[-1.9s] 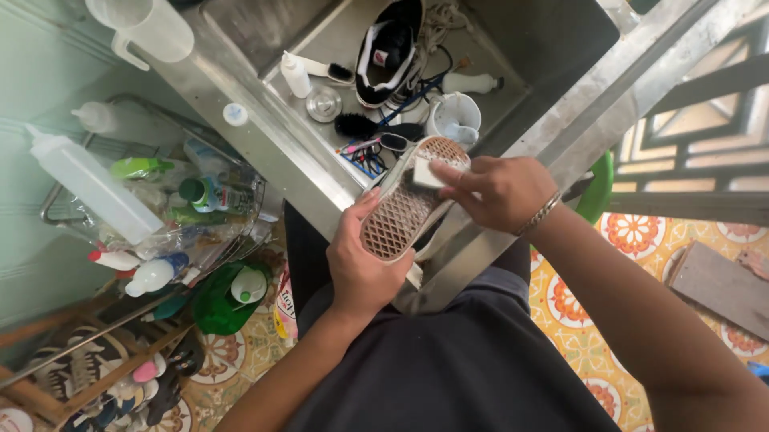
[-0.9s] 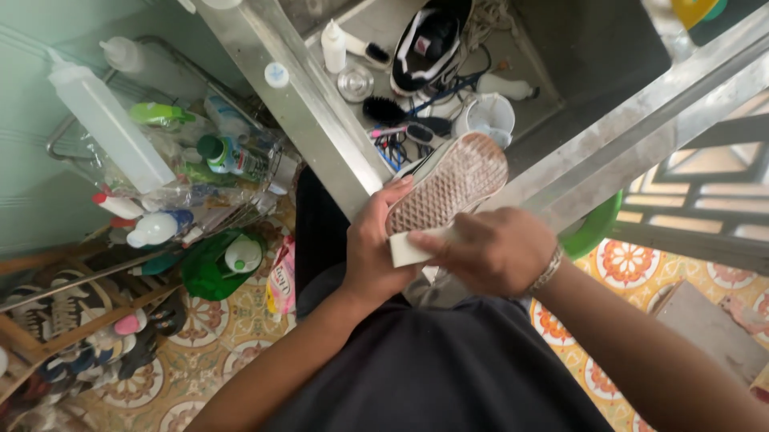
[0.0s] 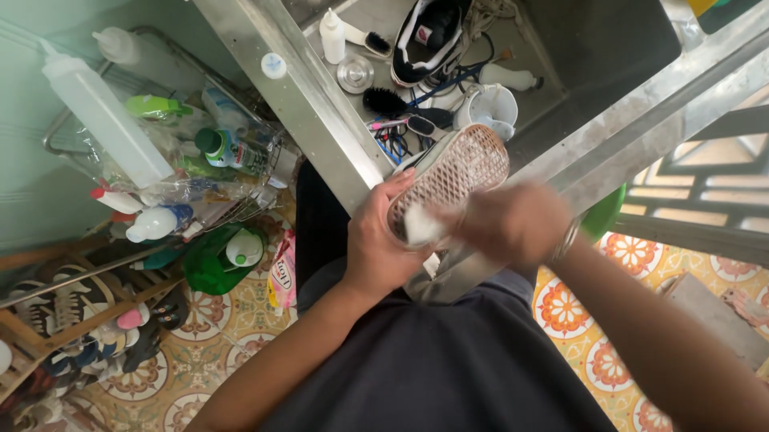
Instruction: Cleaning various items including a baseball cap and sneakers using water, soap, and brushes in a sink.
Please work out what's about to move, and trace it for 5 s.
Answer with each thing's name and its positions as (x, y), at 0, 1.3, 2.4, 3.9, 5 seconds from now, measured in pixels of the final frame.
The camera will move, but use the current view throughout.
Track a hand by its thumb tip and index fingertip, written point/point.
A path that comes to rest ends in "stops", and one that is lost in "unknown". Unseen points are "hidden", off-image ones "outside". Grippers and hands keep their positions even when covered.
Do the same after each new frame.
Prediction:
black and white sneaker: (448, 184) (445, 195) (432, 211) (473, 229) (470, 230)
white scrub brush with dark bristles: (427, 223) (528, 112) (538, 130) (483, 201) (521, 196)
left hand: (439, 235)/(406, 179) (429, 245)/(400, 188) (401, 262)/(386, 197) (441, 275)/(433, 220) (441, 277)/(433, 221)
right hand: (454, 226)/(428, 203) (529, 140)/(524, 112) (560, 165)/(541, 125) (512, 228)/(502, 202) (534, 227)/(524, 208)

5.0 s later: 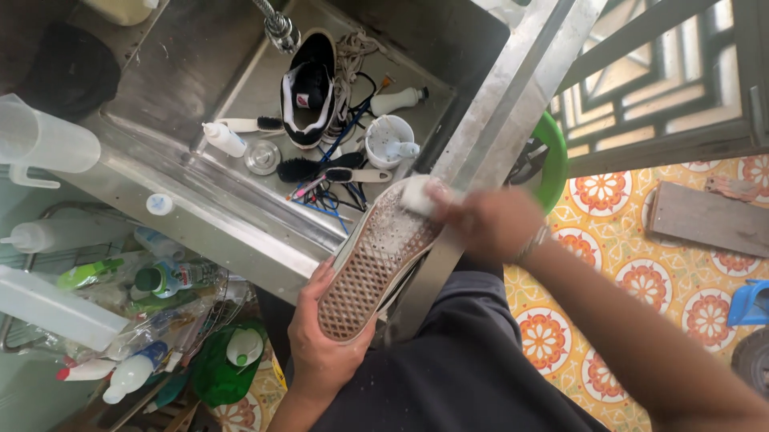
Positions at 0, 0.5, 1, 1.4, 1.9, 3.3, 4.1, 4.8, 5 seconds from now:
black and white sneaker: (376, 258) (383, 251) (381, 252) (382, 250) (380, 249) (371, 249) (366, 245) (362, 238) (359, 235)
white scrub brush with dark bristles: (423, 197) (448, 177) (417, 217) (450, 174) (424, 212) (373, 234) (392, 209) (420, 205) (367, 265)
left hand: (374, 310)/(332, 271) (375, 309)/(332, 271) (374, 309)/(330, 272) (373, 309)/(330, 271) (372, 310)/(329, 268) (369, 300)/(323, 261) (366, 298)/(321, 260) (355, 290)/(318, 246) (353, 289)/(320, 247)
right hand: (448, 218)/(432, 205) (452, 211)/(441, 190) (448, 239)/(428, 217) (456, 210)/(448, 191) (448, 234)/(430, 208) (422, 227)/(381, 211) (425, 224)/(381, 221) (435, 224)/(409, 207) (414, 244)/(385, 237)

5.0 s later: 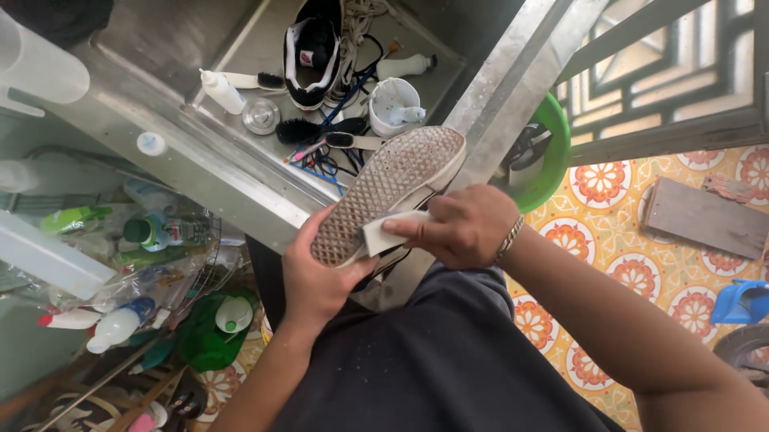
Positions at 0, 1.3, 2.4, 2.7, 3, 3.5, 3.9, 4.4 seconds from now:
black and white sneaker: (387, 200) (376, 209) (377, 208) (375, 207) (376, 209) (374, 219) (329, 246) (336, 228)
white scrub brush with dark bristles: (388, 233) (420, 163) (420, 171) (399, 198) (440, 150) (426, 162) hidden hidden
left hand: (374, 254)/(344, 207) (371, 250)/(345, 213) (371, 251)/(344, 211) (368, 251)/(344, 212) (364, 251)/(341, 212) (350, 257)/(335, 218) (264, 254)/(282, 241) (265, 231)/(272, 222)
right hand: (437, 219)/(412, 207) (432, 198)/(409, 174) (430, 212)/(423, 201) (414, 226)/(401, 196) (441, 192)/(434, 177) (447, 195)/(436, 176) (438, 126)/(433, 124) (424, 133)/(424, 134)

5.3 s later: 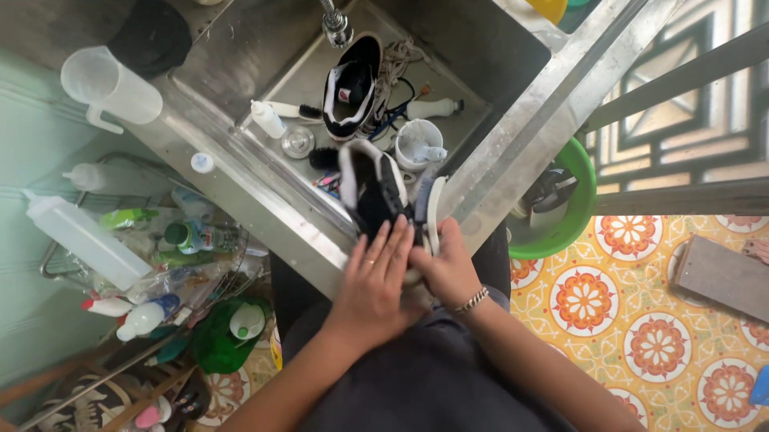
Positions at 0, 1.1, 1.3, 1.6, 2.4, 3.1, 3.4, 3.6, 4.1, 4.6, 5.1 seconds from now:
black and white sneaker: (377, 198) (377, 205) (378, 200) (377, 198) (377, 201) (374, 212) (370, 216) (371, 224) (377, 250) (360, 275) (425, 228)
white scrub brush with dark bristles: (431, 210) (426, 223) (393, 252) (387, 261) (403, 248) (378, 286) (372, 287) (409, 226) (438, 157) (458, 165) (502, 183)
left hand: (426, 297)/(402, 228) (398, 255)/(385, 216) (395, 257)/(384, 210) (393, 261)/(383, 212) (391, 275)/(381, 230) (387, 278)/(373, 233) (378, 279)/(362, 239) (375, 282)/(357, 248) (367, 298)/(349, 262) (386, 301)/(336, 248) (461, 240)/(447, 184)
right hand: (410, 251)/(422, 230) (435, 246)/(428, 223) (420, 266)/(405, 245) (418, 267)/(404, 247) (424, 267)/(415, 243) (412, 284)/(398, 262) (408, 285)/(394, 265) (423, 248)/(416, 231) (453, 158)/(451, 155) (452, 166)/(447, 165) (532, 200)/(519, 153)

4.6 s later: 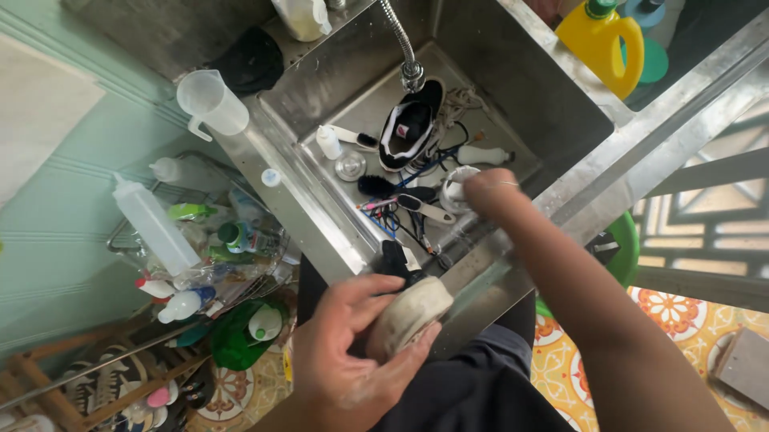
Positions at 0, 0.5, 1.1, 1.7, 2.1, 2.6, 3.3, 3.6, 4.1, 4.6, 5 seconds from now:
black and white sneaker: (406, 302) (474, 266) (403, 281) (407, 279) (406, 276) (402, 272) (416, 274) (433, 235) (440, 230) stops
white scrub brush with dark bristles: (495, 201) (546, 230) (507, 262) (508, 269) (518, 263) (522, 249) (539, 257) (566, 217) (531, 242) (562, 236) (541, 257)
left hand: (429, 331)/(386, 273) (507, 283)/(501, 229) (519, 282)/(524, 231) (528, 278)/(532, 230) (523, 285)/(526, 225) (520, 278)/(520, 222) (537, 283)/(533, 226) (512, 273)/(514, 241) (494, 269)/(508, 243) (494, 273)/(505, 251) (477, 282)/(499, 257)
right hand: (482, 198)/(477, 196) (576, 252)/(569, 207) (546, 274)/(536, 243) (552, 279)/(541, 251) (558, 277)/(553, 248) (554, 274)/(551, 242) (576, 275)/(578, 238) (578, 236)/(589, 214) (541, 264)/(554, 243) (560, 260)/(574, 243) (544, 281)/(556, 261)

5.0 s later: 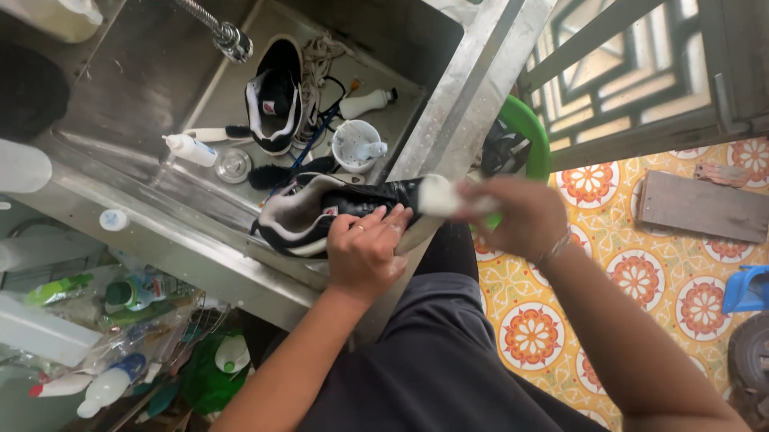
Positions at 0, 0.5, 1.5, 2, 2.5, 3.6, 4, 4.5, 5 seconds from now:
black and white sneaker: (342, 209) (351, 219) (327, 232) (303, 296) (267, 263) (258, 146) (268, 146) (326, 158) (333, 166)
white scrub brush with dark bristles: (447, 199) (458, 197) (340, 264) (242, 164) (223, 169) stops
pale blue-white handled brush: (370, 150) (370, 150) (370, 150) (370, 150) (370, 150) (377, 136) (378, 134) hidden hidden
left hand: (397, 246)/(407, 214) (388, 259)/(398, 233) (351, 303)/(325, 298) (252, 387)/(273, 375) (266, 328)/(290, 273) (213, 162)/(261, 138) (229, 162)/(268, 141) (294, 166)/(333, 160) (301, 167)/(338, 169)
right hand: (455, 222)/(457, 198) (463, 220)/(468, 201) (388, 255)/(387, 233) (348, 218)/(317, 199) (330, 242)/(313, 213) (379, 156)/(382, 154) (387, 143)/(381, 131) (352, 192)/(342, 159) (356, 189)/(349, 179)

